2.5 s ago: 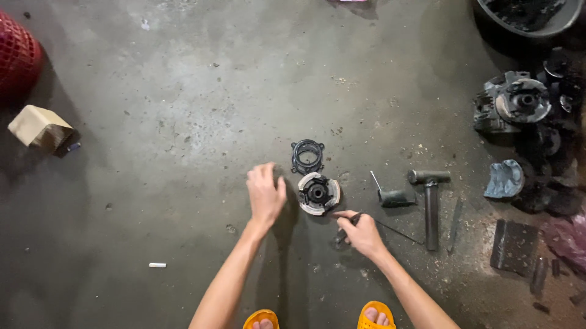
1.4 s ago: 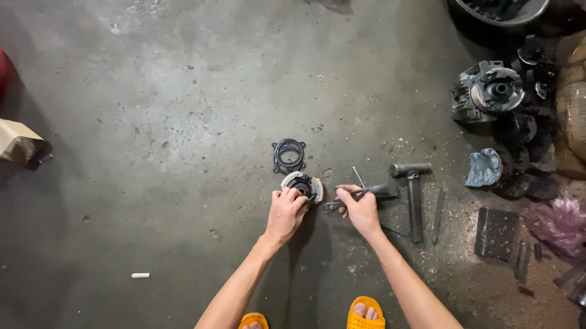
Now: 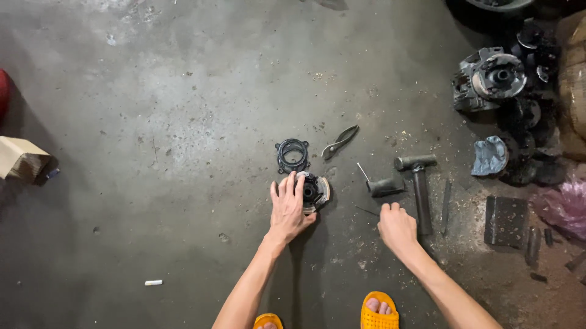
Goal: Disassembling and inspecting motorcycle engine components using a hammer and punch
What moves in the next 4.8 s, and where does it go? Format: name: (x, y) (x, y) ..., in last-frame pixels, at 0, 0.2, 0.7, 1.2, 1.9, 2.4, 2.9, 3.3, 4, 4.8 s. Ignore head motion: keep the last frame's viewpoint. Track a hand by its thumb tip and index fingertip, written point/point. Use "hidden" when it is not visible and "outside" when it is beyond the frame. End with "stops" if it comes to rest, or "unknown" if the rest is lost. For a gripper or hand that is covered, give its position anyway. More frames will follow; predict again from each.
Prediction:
round metal clutch assembly: (309, 192) (312, 205) (313, 214) (317, 213) (318, 213) (321, 209) (322, 210) (323, 214) (321, 215) (322, 196)
thin metal rod: (379, 216) (377, 218) (327, 214) (320, 227) (322, 225) (319, 229) (320, 229) (324, 228) (330, 214) (337, 198)
left hand: (310, 213)/(301, 174) (309, 230)/(307, 187) (301, 223)/(291, 201) (305, 220)/(301, 197) (308, 219)/(302, 200) (308, 216)/(304, 198) (309, 216)/(306, 199) (310, 217)/(306, 204) (309, 206)/(304, 208) (327, 224)/(307, 202)
right hand: (385, 224)/(389, 214) (377, 222)/(378, 220) (331, 213)/(335, 215) (327, 231)/(330, 240) (328, 226)/(328, 230) (322, 227)/(318, 233) (322, 229)/(317, 234) (328, 227)/(326, 230) (314, 202)/(318, 203) (341, 198)/(341, 198)

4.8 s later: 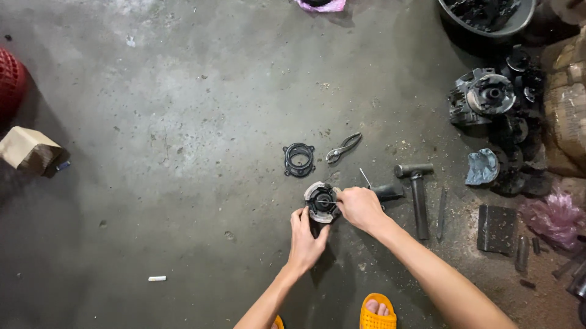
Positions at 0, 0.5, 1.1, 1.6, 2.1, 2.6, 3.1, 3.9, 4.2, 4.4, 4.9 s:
round metal clutch assembly: (323, 202) (325, 203) (324, 207) (325, 212) (325, 212) (325, 218) (325, 216) (317, 195) (317, 197) (321, 203) (321, 203)
thin metal rod: (338, 202) (332, 214) (326, 219) (326, 224) (320, 226) hidden hidden (343, 196) (333, 194) (335, 198) (329, 206)
left hand: (329, 228)/(309, 207) (317, 211)/(307, 191) (314, 212)/(308, 194) (312, 215)/(311, 197) (310, 214)/(313, 198) (312, 216)/(313, 206) (313, 210)/(311, 205) (317, 226)/(309, 184) (316, 220)/(301, 193) (313, 229)/(303, 205) (316, 210)/(306, 188)
right hand: (341, 203)/(341, 203) (336, 217)/(335, 216) (329, 223)/(328, 225) (329, 228)/(327, 232) (322, 225)/(319, 226) (326, 219)/(326, 216) (320, 209)/(324, 211) (347, 199)/(347, 201) (335, 197)/(336, 199) (336, 201)/(338, 202) (329, 205)/(333, 208)

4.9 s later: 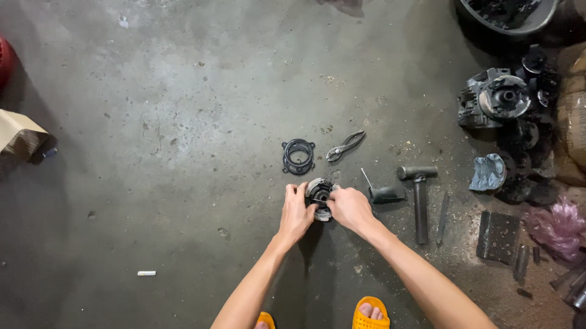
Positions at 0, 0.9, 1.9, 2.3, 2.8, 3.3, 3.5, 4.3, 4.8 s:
round metal clutch assembly: (322, 199) (325, 201) (326, 200) (325, 200) (326, 200) (325, 206) (324, 201) (326, 209) (327, 211)
thin metal rod: (330, 203) (335, 203) (333, 201) (333, 200) (327, 212) (327, 218) (327, 213) (323, 219) (323, 218)
left hand: (317, 207)/(307, 184) (318, 206)/(310, 186) (320, 207)/(309, 188) (319, 207)/(308, 185) (314, 206)/(310, 185) (313, 208)/(313, 189) (314, 206)/(311, 188) (312, 209)/(316, 193) (313, 210)/(317, 194)
right hand: (330, 202)/(334, 205) (339, 205)/(343, 206) (320, 178)/(322, 181) (337, 201)/(343, 203) (330, 215)/(329, 216) (328, 220)/(325, 219) (330, 215)/(326, 216) (324, 221)/(322, 221) (325, 218)/(323, 218)

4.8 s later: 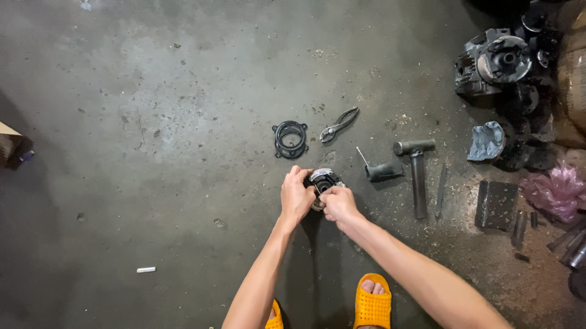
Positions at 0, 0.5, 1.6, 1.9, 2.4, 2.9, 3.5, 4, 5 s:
round metal clutch assembly: (324, 189) (323, 190) (311, 166) (319, 170) (317, 170) (321, 166) (323, 168) (326, 168) (328, 165)
metal pliers: (339, 125) (339, 125) (362, 151) (365, 154) (350, 170) (364, 161) (365, 166) (372, 163) (365, 128)
thin metal rod: (321, 197) hidden (388, 204) stops
left hand: (310, 190)/(313, 173) (308, 185)/(310, 176) (332, 186)/(299, 147) (332, 188)/(311, 152) (333, 187)/(309, 153) (310, 193)/(315, 151) (340, 178)/(306, 153) (343, 188)/(313, 155) (341, 180)/(314, 153)
right hand: (323, 196)/(321, 196) (317, 175)/(320, 174) (363, 158)/(356, 144) (357, 149)/(350, 151) (337, 166)/(332, 167) (353, 153)/(344, 151) (356, 156)/(346, 157) (361, 155)/(352, 156) (338, 118)/(337, 109)

